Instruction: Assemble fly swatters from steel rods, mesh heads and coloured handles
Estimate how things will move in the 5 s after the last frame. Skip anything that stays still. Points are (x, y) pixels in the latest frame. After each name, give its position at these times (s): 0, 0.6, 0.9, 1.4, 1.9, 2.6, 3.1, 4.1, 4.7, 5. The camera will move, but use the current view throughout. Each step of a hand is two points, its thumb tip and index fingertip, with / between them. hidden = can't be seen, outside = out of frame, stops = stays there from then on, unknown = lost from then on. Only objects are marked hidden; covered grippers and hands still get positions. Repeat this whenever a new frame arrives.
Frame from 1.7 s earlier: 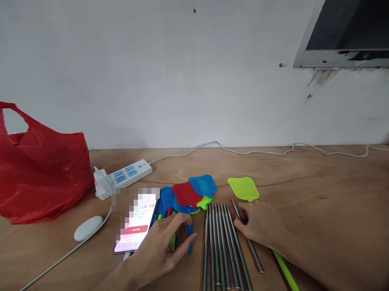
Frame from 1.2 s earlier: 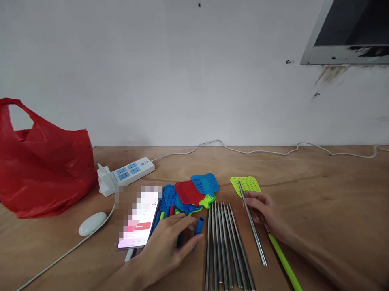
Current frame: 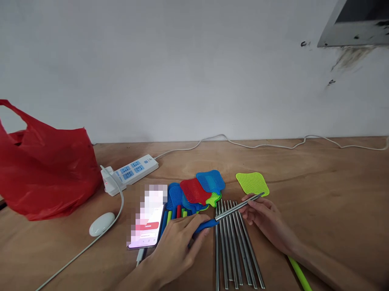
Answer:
steel telescopic rod: (239, 206) (242, 203) (244, 207) (243, 219) (255, 201) (250, 205) (249, 205) (243, 235) (245, 235) (247, 237)
blue handle: (201, 229) (200, 228) (200, 228) (208, 238) (286, 253) (284, 255) (284, 253) (295, 266) stops
blue mesh swatter head: (210, 181) (210, 181) (210, 181) (210, 181) (210, 181) (212, 195) (212, 203) (204, 202) (202, 206) (203, 207)
left hand: (206, 231)/(212, 223) (206, 229)/(210, 221) (205, 229)/(211, 221) (213, 242)/(218, 235) (208, 215)/(213, 207) (214, 214)/(212, 195) (216, 225)/(208, 203) (216, 225)/(202, 192) (202, 202)/(195, 185) (204, 205)/(197, 188)
right hand: (248, 201)/(243, 200) (250, 199)/(245, 199) (253, 202)/(246, 203) (240, 224)/(233, 224) (256, 194)/(251, 209) (249, 198)/(245, 215) (248, 198)/(244, 215) (238, 231)/(230, 230) stops

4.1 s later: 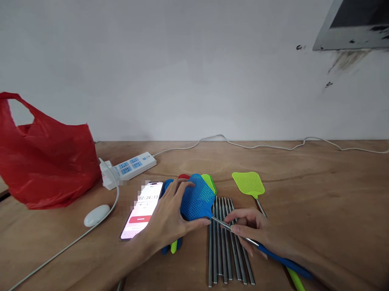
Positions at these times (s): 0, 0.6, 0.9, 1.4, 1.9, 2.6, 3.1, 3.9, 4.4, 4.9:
steel telescopic rod: (234, 231) (236, 231) (238, 233) (250, 210) (225, 213) (213, 210) (216, 218) (219, 217) (220, 232) (219, 230)
blue handle: (284, 262) (283, 263) (284, 264) (278, 259) (204, 233) (186, 227) (189, 232) (181, 236) (197, 240) (189, 244)
blue mesh swatter head: (197, 197) (195, 201) (196, 203) (226, 171) (259, 179) (247, 188) (250, 189) (264, 183) (265, 208) (271, 202)
left hand: (208, 220)/(196, 187) (195, 196)/(189, 181) (196, 199)/(191, 183) (190, 194)/(190, 202) (214, 233)/(210, 236) (202, 221)/(201, 229) (204, 228)/(203, 232) (194, 233)/(190, 242) (207, 241)/(199, 249) (202, 239)/(194, 249)
right hand: (229, 226)/(222, 226) (228, 223)/(222, 224) (228, 225)/(224, 226) (240, 193)/(239, 201) (233, 207)/(225, 207) (274, 184)/(279, 172) (228, 215)/(227, 213) (250, 199)/(250, 206) (229, 228)/(237, 233) (236, 219)/(244, 229)

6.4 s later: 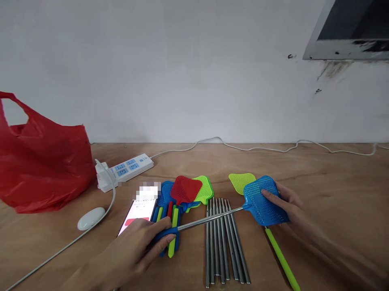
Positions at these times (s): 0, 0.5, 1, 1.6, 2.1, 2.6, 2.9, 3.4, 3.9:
steel telescopic rod: (208, 219) (209, 223) (217, 214) (256, 202) (252, 213) (254, 216) stops
blue handle: (162, 237) (176, 234) (187, 232) (286, 250) (270, 258) (273, 258) (276, 266) stops
blue mesh swatter head: (266, 201) (252, 210) (256, 194) (233, 164) (237, 175) (239, 184) (235, 185) stops
lime green handle: (173, 231) (173, 231) (173, 231) (173, 231) (173, 231) (173, 240) (174, 243) (176, 241) (187, 234)
left hand: (172, 236)/(171, 238) (188, 234)/(184, 241) (201, 228)/(196, 241) (187, 208)/(181, 204) (184, 211)/(177, 209) (180, 213)/(182, 212) (186, 217)/(182, 219) (191, 215)/(183, 218) (195, 219)/(191, 214)
right hand: (261, 189)/(255, 187) (249, 195)/(247, 194) (245, 218)/(234, 202) (243, 180)/(243, 191) (241, 191)/(249, 206) (246, 194)/(257, 207) (242, 196)/(252, 208) (234, 220)/(243, 226) (238, 219)/(245, 225)

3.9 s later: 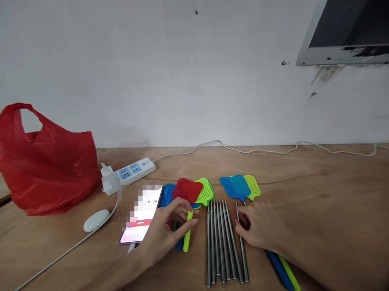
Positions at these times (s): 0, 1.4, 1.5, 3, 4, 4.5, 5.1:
steel telescopic rod: (242, 242) (249, 199) (253, 202) (231, 202) (244, 199) stops
lime green handle: (188, 231) (198, 227) (199, 225) (204, 222) (237, 245) (237, 248) (237, 249)
lime green mesh swatter head: (204, 191) (204, 191) (204, 191) (204, 191) (206, 199) (203, 199) (211, 216)
left hand: (196, 219)/(192, 214) (201, 233)/(197, 237) (201, 231)/(197, 236) (200, 228)/(201, 225) (200, 232)/(205, 210) (197, 227)/(202, 207) (198, 230)/(208, 213)
right hand: (238, 220)/(246, 226) (250, 191)/(249, 197) (258, 190)/(253, 200) (231, 200)/(226, 207) (243, 189)/(241, 204) (240, 191)/(240, 206) (240, 191)/(241, 208)

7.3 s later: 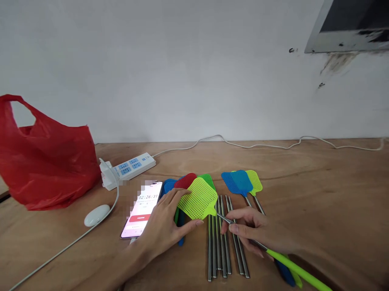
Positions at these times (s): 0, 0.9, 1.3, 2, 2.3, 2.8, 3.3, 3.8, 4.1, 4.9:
steel telescopic rod: (241, 232) (242, 232) (241, 227) (245, 234) (246, 236) (245, 235) (252, 205) (229, 202) (229, 202) (221, 206)
lime green handle: (298, 271) (298, 268) (297, 265) (301, 275) (300, 278) (297, 277) (282, 262) (197, 221) (197, 220) (192, 223)
lime green mesh swatter head: (198, 199) (198, 197) (195, 196) (198, 199) (199, 201) (199, 200) (231, 163) (268, 179) (267, 183) (259, 185)
left hand: (201, 220)/(193, 194) (195, 206)/(194, 189) (194, 205)/(190, 185) (196, 209)/(192, 180) (197, 210)/(194, 182) (197, 212)/(195, 183) (190, 200)/(194, 201) (204, 225)/(199, 236) (201, 224)/(199, 234) (200, 222)/(198, 232)
right hand: (227, 225)/(223, 237) (225, 229)/(221, 237) (225, 221)/(221, 230) (225, 225)/(221, 238) (225, 225)/(219, 236) (226, 221)/(222, 237) (244, 189)/(238, 195) (244, 191)/(233, 193) (248, 186)/(240, 191) (245, 193)/(237, 196)

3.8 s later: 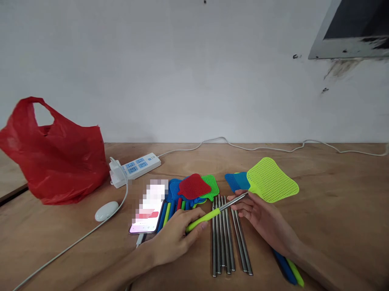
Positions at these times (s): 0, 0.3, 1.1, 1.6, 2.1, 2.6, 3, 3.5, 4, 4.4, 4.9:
steel telescopic rod: (233, 201) (233, 202) (225, 205) (218, 202) (223, 214) (221, 221) (221, 225) (220, 225) (217, 224) (215, 221) (217, 220)
lime green handle: (202, 219) (202, 218) (197, 220) (193, 216) (199, 223) (204, 223) (199, 226) (191, 230) (182, 234) (181, 232) (194, 228)
lime green mesh swatter head: (271, 180) (270, 184) (262, 186) (248, 185) (266, 198) (266, 204) (268, 213) (278, 207) (270, 209) (269, 204) (257, 208)
left hand: (209, 223)/(204, 233) (206, 221)/(203, 231) (205, 220)/(202, 230) (198, 216)/(194, 226) (203, 225)/(199, 230) (209, 226)/(203, 230) (211, 231)/(202, 236) (199, 233)/(189, 239) (190, 235)/(181, 243) (188, 233)/(181, 242) (199, 230)/(193, 237)
right hand: (247, 192)/(237, 194) (251, 187)/(243, 192) (249, 193)/(240, 196) (265, 181)/(268, 169) (234, 210)/(227, 208) (227, 219)/(236, 220) (223, 227)/(232, 226) (241, 221)/(250, 227) (262, 199)/(258, 179) (262, 192)/(262, 190) (252, 196)/(251, 192)

